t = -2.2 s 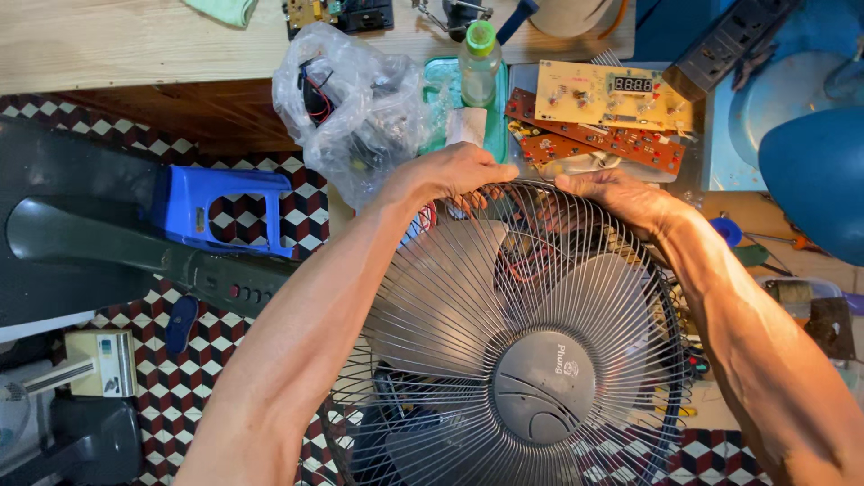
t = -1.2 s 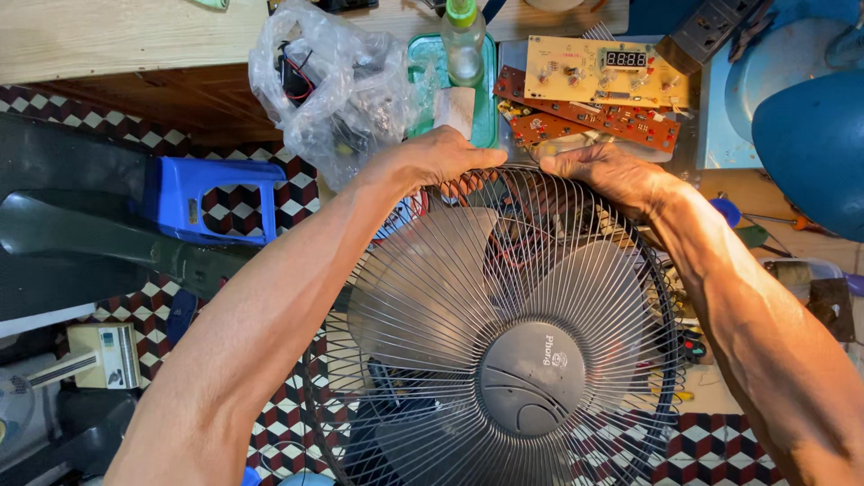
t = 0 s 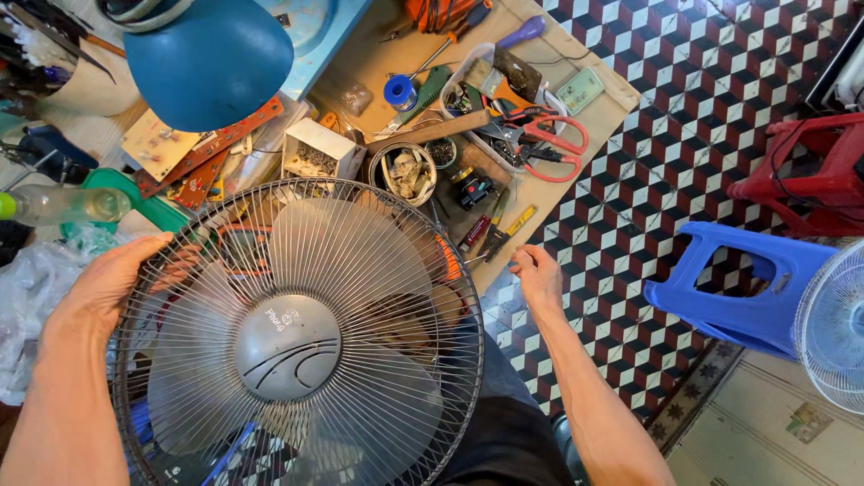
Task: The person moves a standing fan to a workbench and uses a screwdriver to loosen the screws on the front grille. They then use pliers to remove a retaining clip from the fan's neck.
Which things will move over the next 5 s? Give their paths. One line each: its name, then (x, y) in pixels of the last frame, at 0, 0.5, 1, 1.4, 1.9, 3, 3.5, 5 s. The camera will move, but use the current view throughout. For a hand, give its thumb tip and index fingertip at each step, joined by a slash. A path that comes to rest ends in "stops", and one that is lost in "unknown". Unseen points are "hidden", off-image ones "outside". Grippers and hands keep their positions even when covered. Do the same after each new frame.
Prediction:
dark standing fan with wire grille: (294, 344) (309, 344) (301, 345) (303, 336) (306, 334) (318, 331) (344, 319) (349, 265)
small thin metal tool: (478, 259) (492, 260) (473, 266) (481, 253) (410, 109) (433, 58) hidden hidden
left hand: (165, 238)/(181, 242) (190, 230)/(205, 237) (175, 226)/(192, 236) (175, 220)/(193, 229) (173, 216)/(189, 226) (190, 215)/(196, 222) (201, 226)/(206, 234) (203, 220)/(210, 243)
right hand: (522, 252)/(519, 249) (518, 263)/(512, 256) (483, 254)/(478, 260) (496, 235)/(490, 248) (437, 108)/(443, 111) (547, 99)/(556, 94) (511, 125)/(516, 121) (174, 196)/(197, 172)

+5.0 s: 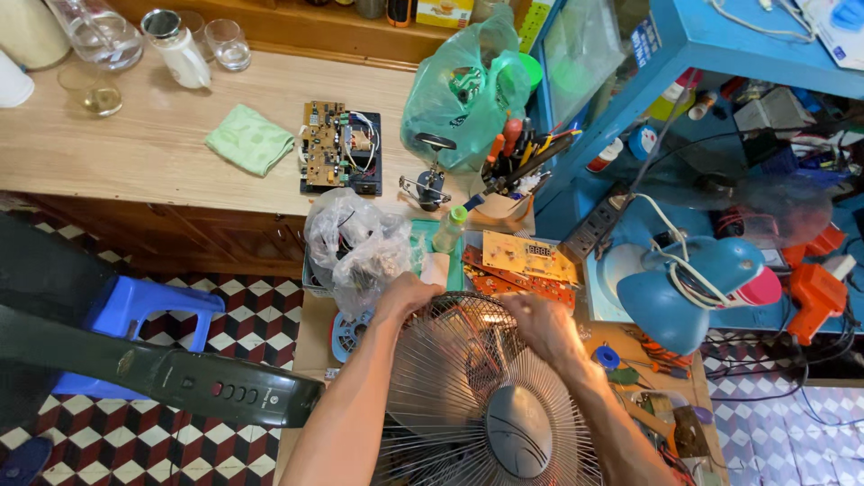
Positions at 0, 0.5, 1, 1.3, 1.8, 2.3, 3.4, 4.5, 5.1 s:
dark standing fan with wire grille: (486, 412) (488, 403) (486, 396) (489, 397) (493, 401) (493, 441) (472, 449) (484, 445) (486, 449)
long red-handled screwdriver: (510, 138) (510, 138) (510, 138) (510, 138) (501, 145) hidden (531, 342) (503, 296) (509, 307)
right hand: (509, 296)/(515, 290) (550, 104)/(549, 105) (555, 87)/(556, 92) (515, 124)/(496, 117) (520, 141)/(497, 124) (566, 202)/(562, 179) (546, 369)/(545, 356) (503, 290)/(517, 280) (507, 311)/(521, 305)

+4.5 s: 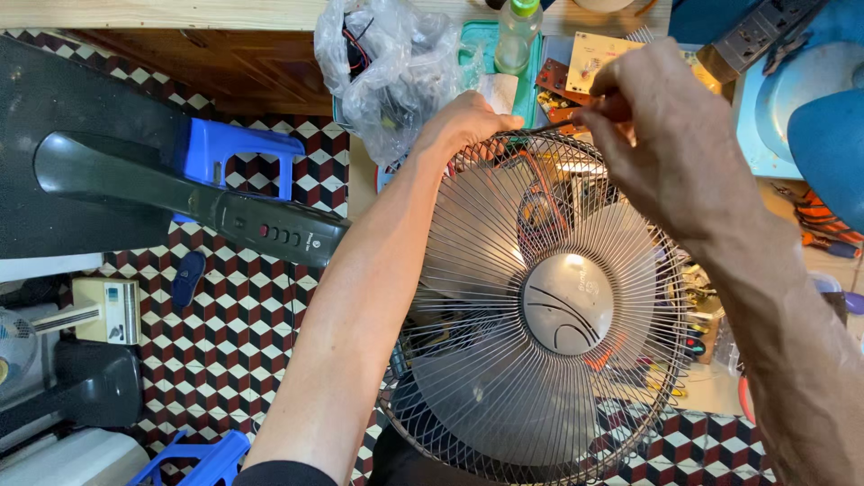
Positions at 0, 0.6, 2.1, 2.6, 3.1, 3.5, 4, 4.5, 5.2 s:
dark standing fan with wire grille: (537, 304) (539, 307) (528, 307) (534, 308) (536, 313) (544, 295) (547, 291) (554, 295) (564, 295)
long red-handled screwdriver: (578, 120) (587, 141) hidden (668, 154) (642, 186) (674, 198) (647, 205) (622, 212) (604, 168)
left hand: (521, 124)/(497, 136) (522, 128)/(492, 130) (517, 129)/(499, 131) (514, 134)/(492, 131) (463, 152)/(451, 165) (438, 160)/(438, 167) (438, 154)/(433, 175) (449, 161)/(437, 177) (452, 160)/(442, 177)
right hand: (580, 111)/(607, 91) (583, 146)/(608, 137) (562, 119)/(568, 101) (674, 189)/(698, 180) (656, 196)/(695, 170) (678, 203)/(711, 178) (635, 212)/(652, 190) (622, 215)/(638, 194) (614, 165)/(620, 137)

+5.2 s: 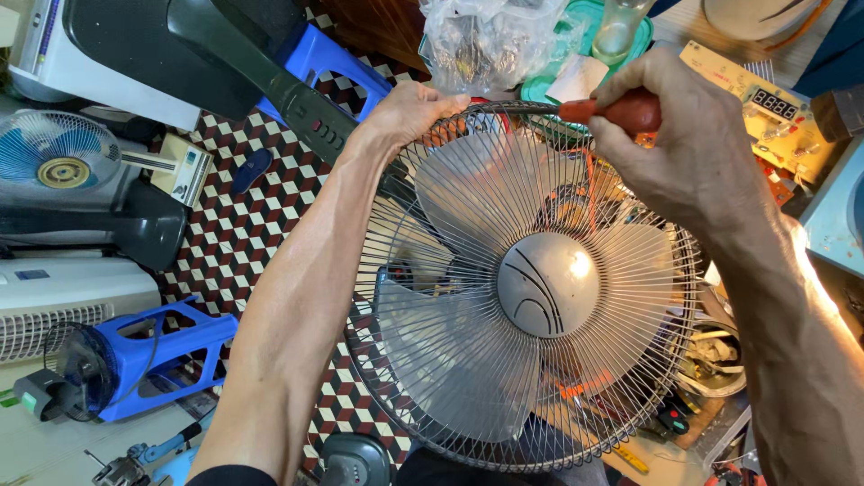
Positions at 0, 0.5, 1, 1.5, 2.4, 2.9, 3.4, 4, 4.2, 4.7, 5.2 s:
long red-handled screwdriver: (572, 112) (542, 106) (587, 113) (590, 105) (543, 126) (533, 159) (532, 143) (530, 131) (545, 152) (547, 168) (556, 99)
right hand: (596, 130)/(611, 100) (555, 119)/(561, 92) (615, 128)/(621, 98) (607, 121)/(629, 85) (549, 146)/(561, 121) (538, 194)/(539, 173) (537, 175)/(544, 158) (537, 155)/(543, 134) (548, 185)/(552, 163) (546, 206)/(549, 188) (544, 115)/(561, 96)

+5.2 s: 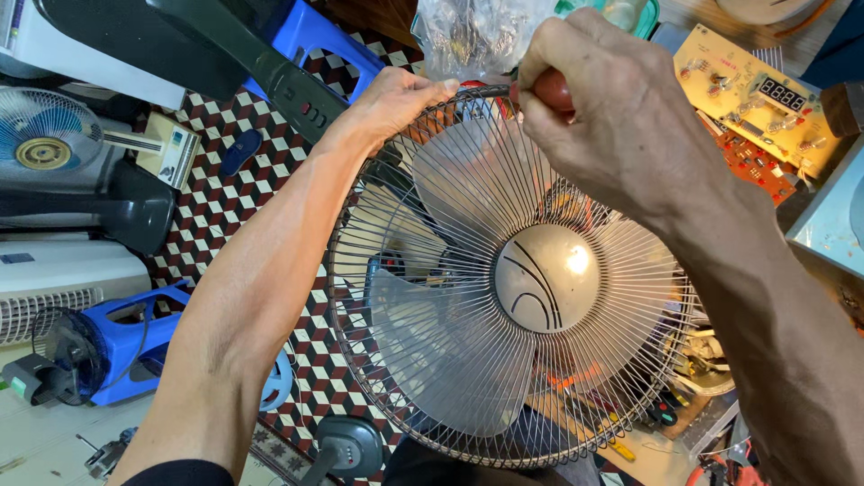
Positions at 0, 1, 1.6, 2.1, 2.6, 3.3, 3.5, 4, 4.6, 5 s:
dark standing fan with wire grille: (516, 277) (537, 270) (540, 280) (539, 260) (528, 286) (504, 269) (500, 267) (485, 274) (497, 275) (509, 276)
long red-handled screwdriver: (537, 90) (710, 204) (594, 320) (585, 322) (550, 330) (474, 296) (439, 226) (454, 173) (475, 184) (461, 168)
left hand: (457, 89)/(443, 102) (401, 138)/(409, 154) (372, 191)/(375, 191) (358, 207)/(363, 202) (358, 202)/(368, 201) (442, 111)/(449, 116) (432, 105)/(443, 122) (396, 121)/(417, 128) (391, 113)/(408, 131) (393, 108)/(410, 124)
right hand: (525, 107)/(543, 87) (773, 232)/(759, 216) (639, 365)/(639, 334) (641, 369)/(641, 332) (613, 371)/(601, 351) (512, 362)/(536, 361) (479, 262)/(503, 264) (495, 167)/(511, 184) (517, 188)/(528, 203) (466, 169)/(504, 172)

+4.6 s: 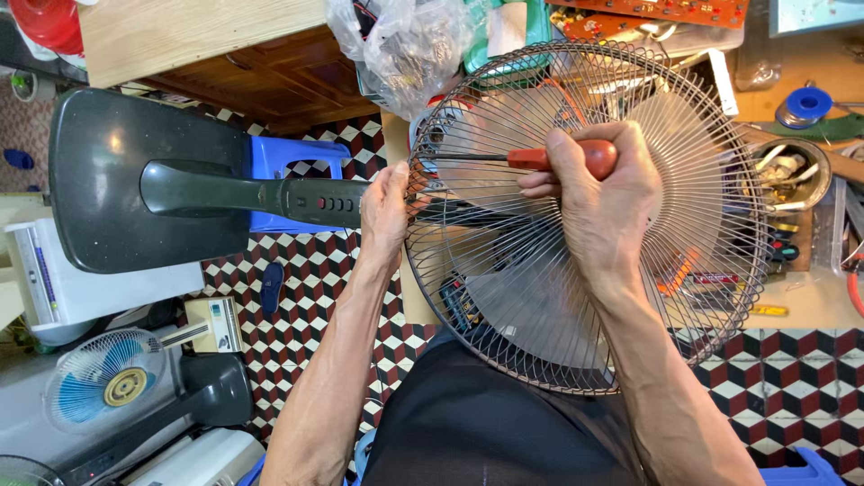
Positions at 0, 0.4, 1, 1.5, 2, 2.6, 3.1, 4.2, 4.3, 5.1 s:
dark standing fan with wire grille: (574, 223) (584, 217) (582, 214) (582, 215) (594, 212) (588, 212) (599, 203) (601, 206) (599, 207) (608, 199)
long red-handled screwdriver: (521, 158) (507, 152) (477, 132) (484, 141) (461, 127) (495, 134) (464, 109) (495, 134) (495, 131) (471, 109)
left hand: (400, 166)/(419, 170) (399, 161)/(416, 164) (399, 161)/(416, 164) (402, 160)/(434, 179) (398, 162)/(435, 177) (399, 168)/(433, 180) (404, 164)/(435, 176) stops
right hand: (560, 134)/(574, 140) (512, 150)/(543, 130) (446, 142)/(486, 104) (454, 145)/(489, 110) (431, 137)/(462, 98) (500, 127)/(525, 102) (440, 121)/(465, 84) (470, 145)/(496, 113) (467, 144)/(496, 108) (447, 126)/(473, 82)

